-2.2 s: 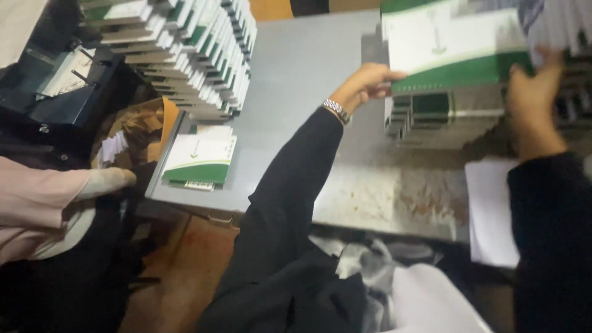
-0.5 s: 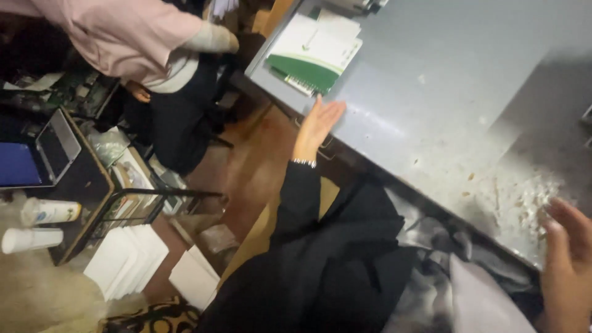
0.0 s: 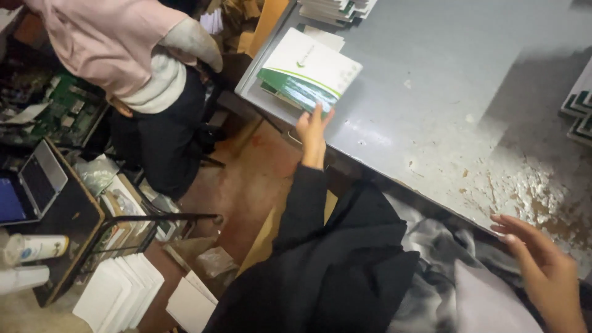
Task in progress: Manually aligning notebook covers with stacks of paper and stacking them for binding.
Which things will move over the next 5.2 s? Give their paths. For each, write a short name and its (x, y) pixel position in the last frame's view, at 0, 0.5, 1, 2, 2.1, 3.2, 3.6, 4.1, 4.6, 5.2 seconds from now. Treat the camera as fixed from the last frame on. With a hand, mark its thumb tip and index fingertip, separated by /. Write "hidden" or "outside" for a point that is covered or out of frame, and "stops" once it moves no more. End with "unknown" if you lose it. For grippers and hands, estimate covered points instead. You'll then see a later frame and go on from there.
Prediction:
green and white notebook front cover: (310, 72) (505, 171) (501, 182) (404, 135) (406, 143) stops
stack of punched pages with title page: hidden hidden hidden (508, 183) (508, 183) (507, 182) (510, 198) (510, 179) (474, 200) (521, 201)
left hand: (318, 103)/(319, 115) (457, 205)/(428, 204) (456, 218)/(441, 182) (393, 174)/(386, 183) (396, 182)/(397, 191) (454, 205)/(447, 214) (469, 223)/(451, 225) (432, 179)/(466, 186) (444, 200)/(446, 186) (473, 190)/(483, 169)
right hand: (510, 239)/(499, 221) (531, 218)/(556, 204) (505, 233)/(529, 221) (544, 242)/(566, 226) (547, 246)/(562, 227) (534, 255)/(548, 238) (563, 253)/(537, 226) (509, 246)/(503, 203) (451, 264)/(463, 235) (552, 221)/(578, 217)

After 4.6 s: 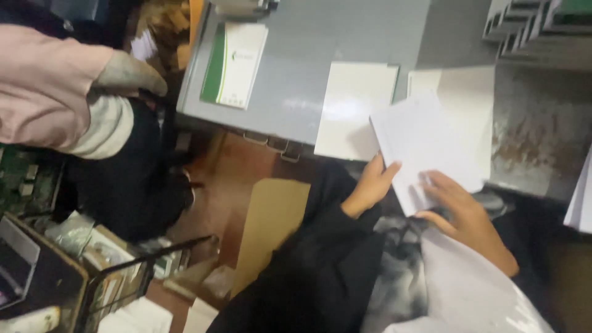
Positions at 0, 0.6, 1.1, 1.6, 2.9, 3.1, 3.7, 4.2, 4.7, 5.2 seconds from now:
stack of punched pages with title page: (424, 153) (463, 141) (430, 158) (468, 133) (456, 139) (441, 133) (442, 143) (436, 131) (440, 128) (441, 127)
left hand: (398, 161)/(398, 147) (415, 145)/(420, 122) (402, 145)/(400, 133) (418, 143)/(422, 123) (413, 153)/(411, 141) (406, 148)/(385, 163) (450, 128)/(453, 124) (452, 125)/(455, 131) (459, 129)/(459, 131) (455, 123)/(462, 122)
right hand: (420, 220)/(422, 190) (496, 151)/(517, 139) (455, 175)/(455, 157) (481, 156)/(490, 145) (488, 157)/(498, 139) (467, 165)/(480, 161) (463, 156)/(472, 147) (466, 132)/(462, 107) (463, 132)/(472, 106) (465, 132)/(474, 105)

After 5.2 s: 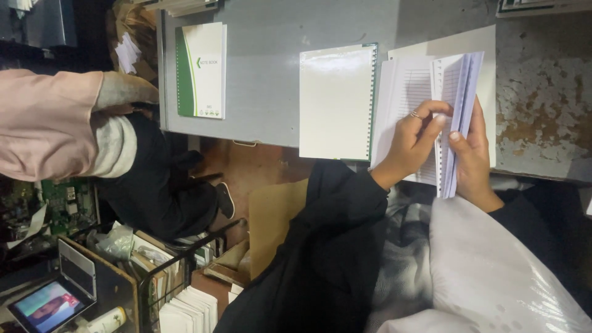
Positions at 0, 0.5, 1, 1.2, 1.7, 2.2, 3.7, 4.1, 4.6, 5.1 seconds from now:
stack of punched pages with title page: (426, 122) (427, 122) (427, 122) (428, 122) (427, 122) (426, 122) (427, 121) (429, 126) (408, 124) (434, 131)
small bunch of lined sheets: hidden hidden hidden hidden hidden hidden hidden (475, 119) (521, 120) outside
left hand: (442, 117)/(451, 112) (446, 119)/(450, 103) (450, 120)/(453, 112) (449, 118)/(452, 111) (451, 120)/(452, 113) (449, 118)/(452, 115) (445, 118)/(447, 113) (435, 116)/(440, 108) (416, 153)/(417, 134) (380, 171)/(374, 183)
right hand: (451, 132)/(464, 89) (451, 130)/(465, 87) (451, 130)/(467, 90) (452, 130)/(466, 90) (450, 131)/(468, 89) (451, 130)/(467, 89) (452, 130)/(466, 88) (468, 143)/(464, 122) (556, 158)/(570, 176) (523, 212)/(572, 194)

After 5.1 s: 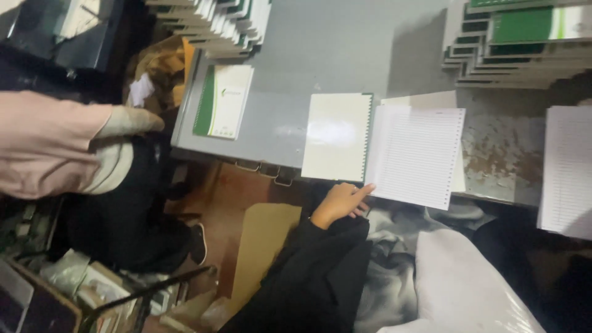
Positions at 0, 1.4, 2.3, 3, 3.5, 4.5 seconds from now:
stack of punched pages with title page: (416, 155) (493, 130) (460, 138) (452, 156) (453, 157) (441, 143)
cream punched notebook back cover: (424, 101) (400, 139) (437, 133) (437, 133) (437, 133) hidden
left hand: (373, 184)/(366, 201) (433, 176)/(416, 158) (393, 145)/(391, 127) (385, 151)/(386, 131) (381, 147)/(388, 132) (380, 146)/(378, 137)
right hand: (486, 192)/(515, 174) (543, 180)/(557, 156) (496, 163)/(505, 154) (477, 173)/(512, 145) (492, 172)/(491, 167) (486, 176)/(494, 167)

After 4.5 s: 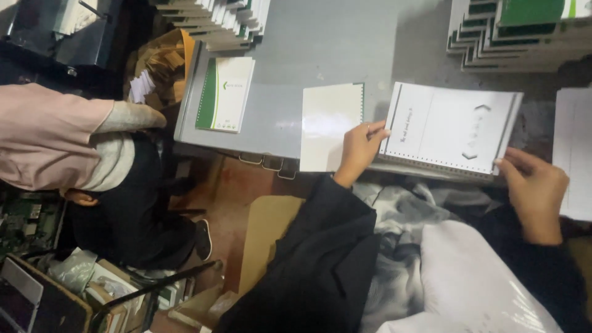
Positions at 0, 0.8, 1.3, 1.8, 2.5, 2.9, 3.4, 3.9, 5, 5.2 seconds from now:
green and white notebook front cover: (331, 126) (331, 126) (331, 126) (331, 126) (331, 126) (331, 126) (331, 126) (331, 126) (339, 114) (396, 113)
stack of punched pages with title page: (450, 129) (446, 135) (444, 134) (443, 132) (446, 131) (445, 130) (443, 131) (444, 130) (461, 140) (461, 140)
left hand: (388, 132)/(385, 124) (390, 135)/(387, 129) (387, 133)/(387, 129) (382, 138)/(385, 139) (382, 151)/(382, 144) (384, 153)/(382, 144) (388, 160)/(382, 143) (386, 157)/(381, 144) (316, 160)/(319, 154) (375, 179)/(365, 158)
right hand: (497, 161)/(504, 152) (494, 166)/(499, 159) (502, 157)/(501, 159) (503, 163)/(501, 160) (498, 174)/(497, 165) (494, 177)/(496, 163) (481, 184)/(495, 164) (484, 183)/(493, 165) (386, 206)/(379, 186) (419, 178)/(425, 165)

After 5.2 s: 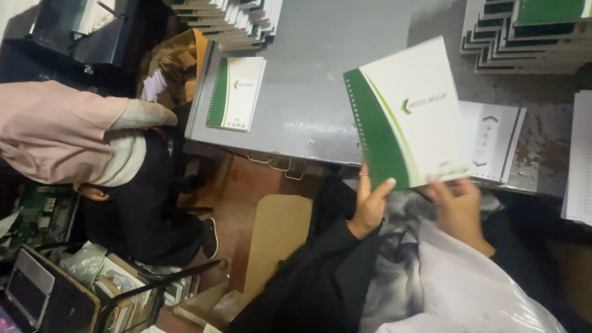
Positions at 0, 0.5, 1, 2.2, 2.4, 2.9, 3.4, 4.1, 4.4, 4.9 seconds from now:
green and white notebook front cover: (407, 115) (468, 135) (462, 135) (459, 136) (458, 139) (449, 168) (445, 172) (454, 148) (452, 147) (450, 146)
stack of punched pages with title page: (487, 142) hidden hidden hidden hidden hidden hidden (456, 137) (454, 138) (450, 135)
left hand: (385, 181)/(375, 159) (390, 140)/(393, 124) (393, 140)/(396, 122) (389, 139)/(393, 127) (386, 143)/(392, 131) (368, 167)/(372, 163) (390, 175)/(394, 176) (379, 148)/(379, 139) stops
right hand: (429, 181)/(436, 168) (531, 139)/(541, 128) (511, 141)/(524, 123) (532, 151)/(558, 135) (534, 158)/(556, 144) (515, 190)/(533, 177) (495, 200)/(514, 192) (500, 166)/(509, 165) (496, 163)/(506, 166) (492, 163)/(495, 160)

